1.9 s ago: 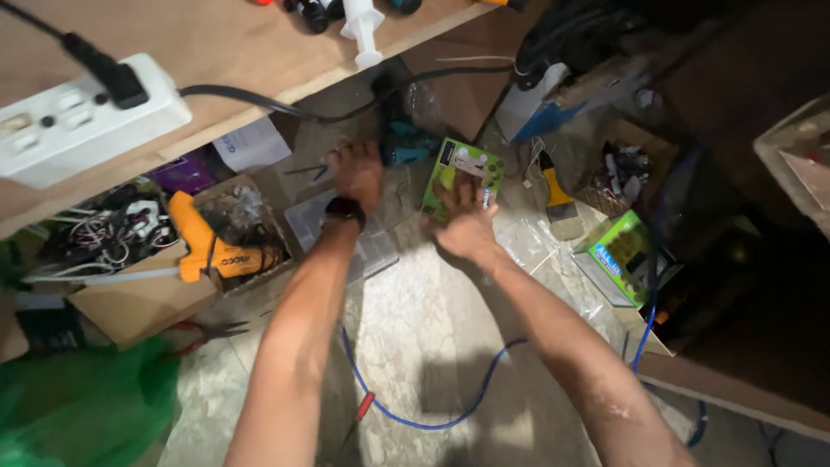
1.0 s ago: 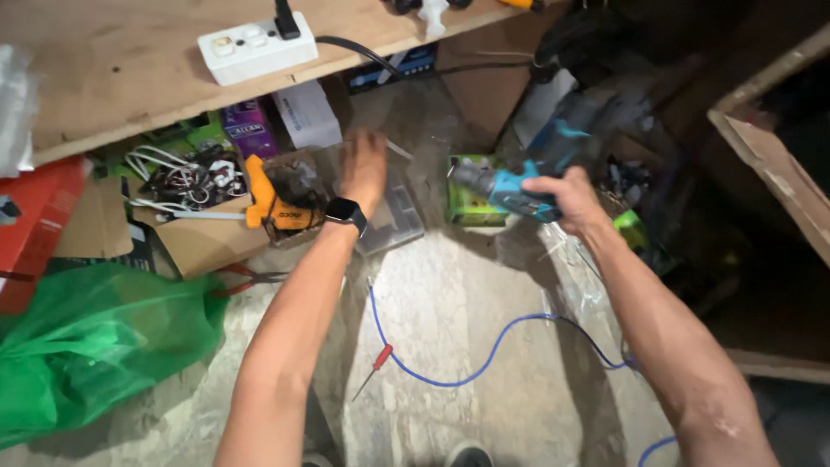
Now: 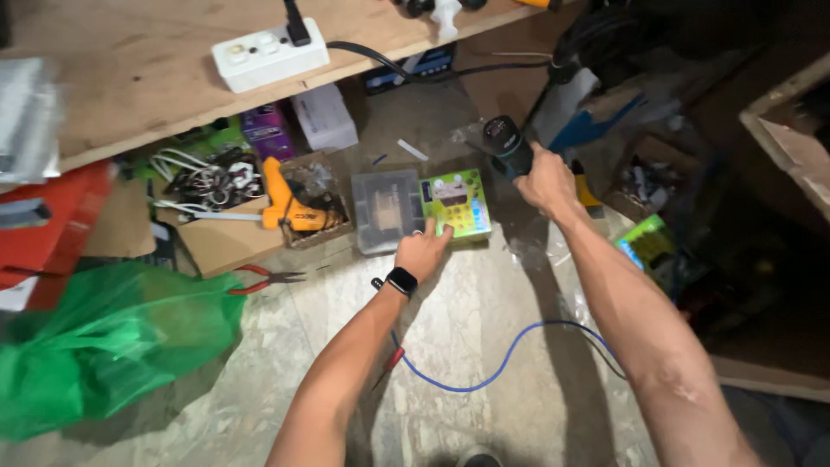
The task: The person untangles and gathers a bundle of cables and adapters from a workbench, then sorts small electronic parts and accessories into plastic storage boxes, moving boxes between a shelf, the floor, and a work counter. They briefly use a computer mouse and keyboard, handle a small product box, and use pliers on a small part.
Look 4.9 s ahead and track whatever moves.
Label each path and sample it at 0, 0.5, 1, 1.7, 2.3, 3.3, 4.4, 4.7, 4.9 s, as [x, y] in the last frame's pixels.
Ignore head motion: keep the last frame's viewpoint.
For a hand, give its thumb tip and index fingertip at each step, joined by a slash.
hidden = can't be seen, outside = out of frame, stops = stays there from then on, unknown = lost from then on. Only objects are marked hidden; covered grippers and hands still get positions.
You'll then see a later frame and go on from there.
teal cordless drill: [508, 148] [601, 166] [527, 169] [510, 162] [508, 163] [489, 132] stops
green product box: [456, 205] [452, 154] [417, 133] stops
bunch of clear plastic bags and thin wires: [525, 249] [525, 249] [525, 249] [525, 249] [525, 249] [525, 249] [480, 259] [437, 200] [397, 176]
left hand: [441, 237]/[455, 217] [449, 201]/[453, 175] [475, 231]/[456, 227] [475, 252]/[492, 231] [469, 253]/[481, 210] [466, 256]/[476, 216] [498, 260]/[483, 225] [456, 217]/[443, 159] [403, 188]/[401, 165]
right hand: [517, 176]/[528, 144] [593, 203]/[602, 180] [500, 188]/[515, 176] [527, 193]/[544, 158] [530, 152]/[549, 148] [529, 202]/[534, 198] [481, 231]/[474, 221] [441, 182]/[430, 185] [404, 143]/[407, 150]

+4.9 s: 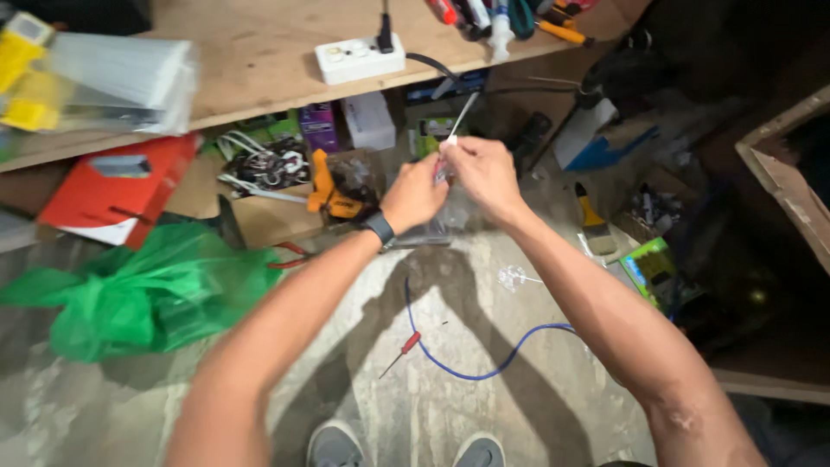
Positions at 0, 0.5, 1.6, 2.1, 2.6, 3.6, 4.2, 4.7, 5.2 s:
bunch of clear plastic bags and thin wires: [444, 169] [368, 206] [380, 160] [338, 152] [358, 161] [211, 79] [231, 65] [209, 26] outside
left hand: [444, 181]/[444, 163] [365, 194]/[362, 196] [409, 124]/[410, 143] [340, 75]/[374, 83] [369, 105]/[378, 129] [142, 22]/[165, 24] [186, 19]/[203, 23] outside unknown
right hand: [452, 143]/[452, 149] outside [411, 142]/[423, 116] [411, 185]/[375, 171] [392, 90]/[375, 93] outside outside outside outside

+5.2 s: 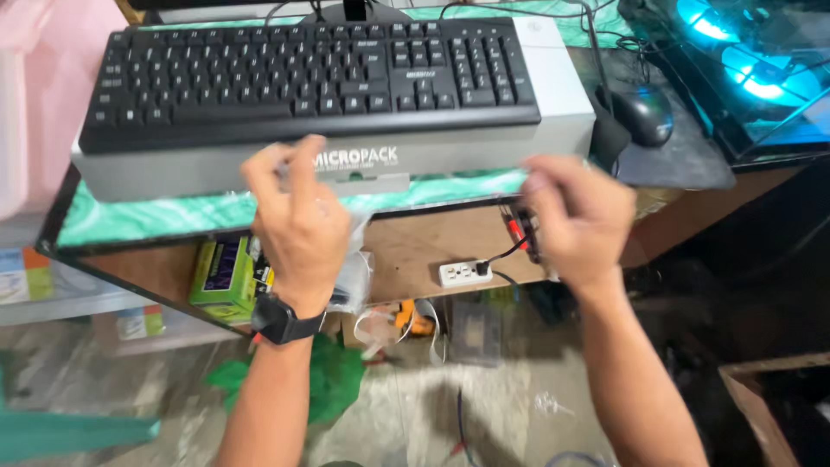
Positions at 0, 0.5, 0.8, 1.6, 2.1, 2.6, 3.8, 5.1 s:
bunch of clear plastic bags and thin wires: [353, 266] [353, 230] [346, 224] [342, 231] [343, 230] [348, 230] [350, 228] [385, 224]
black computer mouse: [642, 114] [634, 102] [627, 104] [624, 108] [623, 110] [624, 111] [626, 115] [663, 101]
left hand: [311, 181]/[322, 145] [306, 184]/[275, 107] [302, 180]/[243, 96] [298, 185]/[236, 104] [299, 185]/[244, 100] [300, 186]/[251, 92] [302, 186]/[256, 101] [349, 174]/[348, 170]
right hand: [537, 177]/[534, 167] [635, 102]/[653, 71] [616, 115]/[630, 77] [614, 119]/[626, 78] [612, 118]/[619, 89] [612, 119]/[619, 89] [613, 116]/[628, 85] [677, 78]/[702, 34]

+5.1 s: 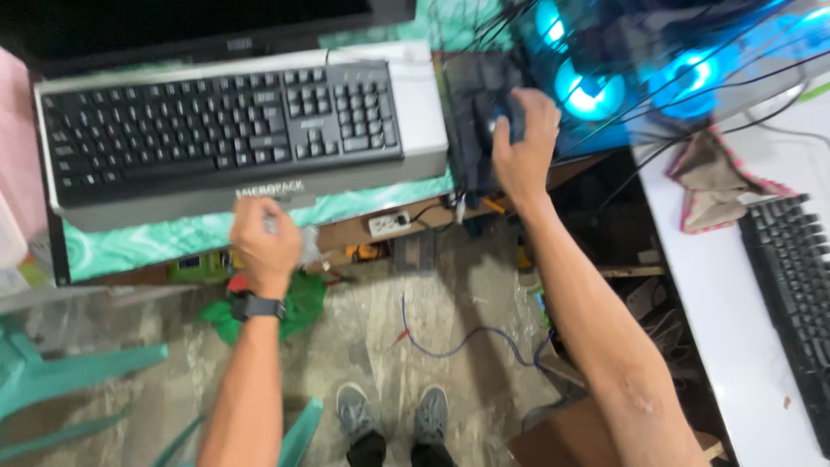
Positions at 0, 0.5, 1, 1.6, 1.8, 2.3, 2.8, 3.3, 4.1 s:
bunch of clear plastic bags and thin wires: [303, 244] [475, 242] [628, 98] [639, 134] [613, 156] [549, 212] [392, 246] [342, 280] [168, 231]
left hand: [272, 212]/[270, 211] [465, 188]/[472, 184] [771, 57]/[782, 28] [751, 83]/[736, 79] [765, 74]/[751, 64] [522, 140]/[525, 133] [360, 184]/[367, 179] [349, 270]/[358, 229] [78, 236]/[69, 213]
right hand: [502, 120]/[515, 92] outside outside outside outside [617, 165]/[634, 150] [403, 241]/[389, 227] [338, 244]/[328, 238] [347, 301]/[360, 292]

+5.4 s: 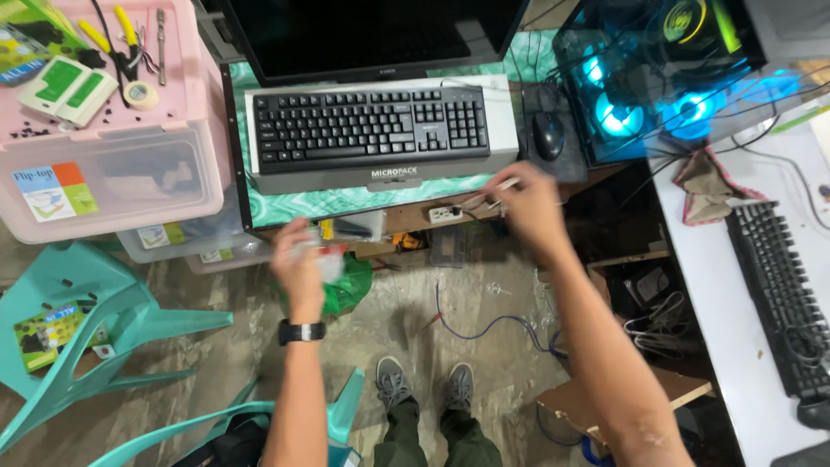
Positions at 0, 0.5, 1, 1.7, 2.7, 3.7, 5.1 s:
bunch of clear plastic bags and thin wires: [327, 259] [374, 293] [411, 279] [406, 284] [342, 254] [213, 239] [92, 194]
left hand: [314, 244]/[309, 235] [390, 269]/[387, 266] [405, 246]/[408, 236] [395, 236]/[395, 227] [295, 239]/[305, 231] [123, 235]/[118, 234] outside
right hand: [487, 189]/[493, 186] [450, 197]/[452, 200] [435, 256]/[441, 229] [422, 233]/[418, 232] [349, 261]/[327, 223] [109, 233]/[118, 232] outside

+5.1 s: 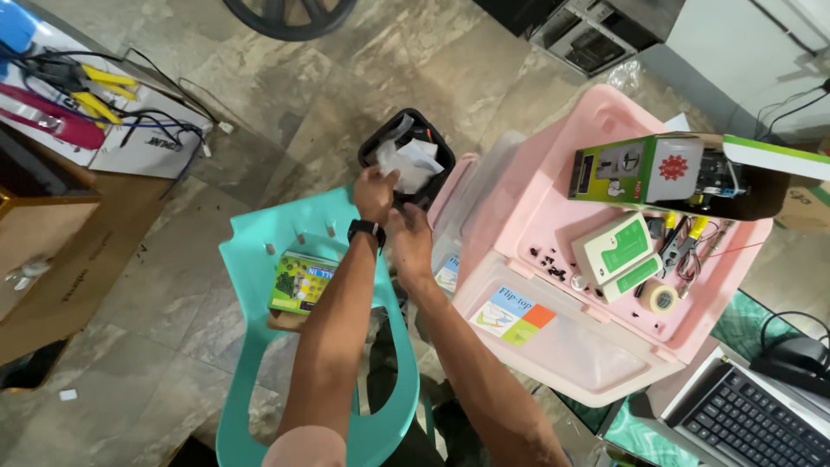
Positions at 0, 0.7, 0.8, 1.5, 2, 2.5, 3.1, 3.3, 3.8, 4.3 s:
green Allan product box: [303, 285] [307, 288] [309, 288] [313, 292] [402, 352] [563, 407] outside outside outside outside
left hand: [404, 153]/[384, 155] [260, 247]/[255, 238] [254, 265]/[241, 252] [289, 334]/[279, 294] outside/[399, 431] outside outside outside outside outside
right hand: [390, 196]/[402, 187] [297, 278]/[301, 253] [300, 289]/[309, 262] [326, 328]/[318, 289] [512, 453]/[483, 416] outside outside outside outside outside

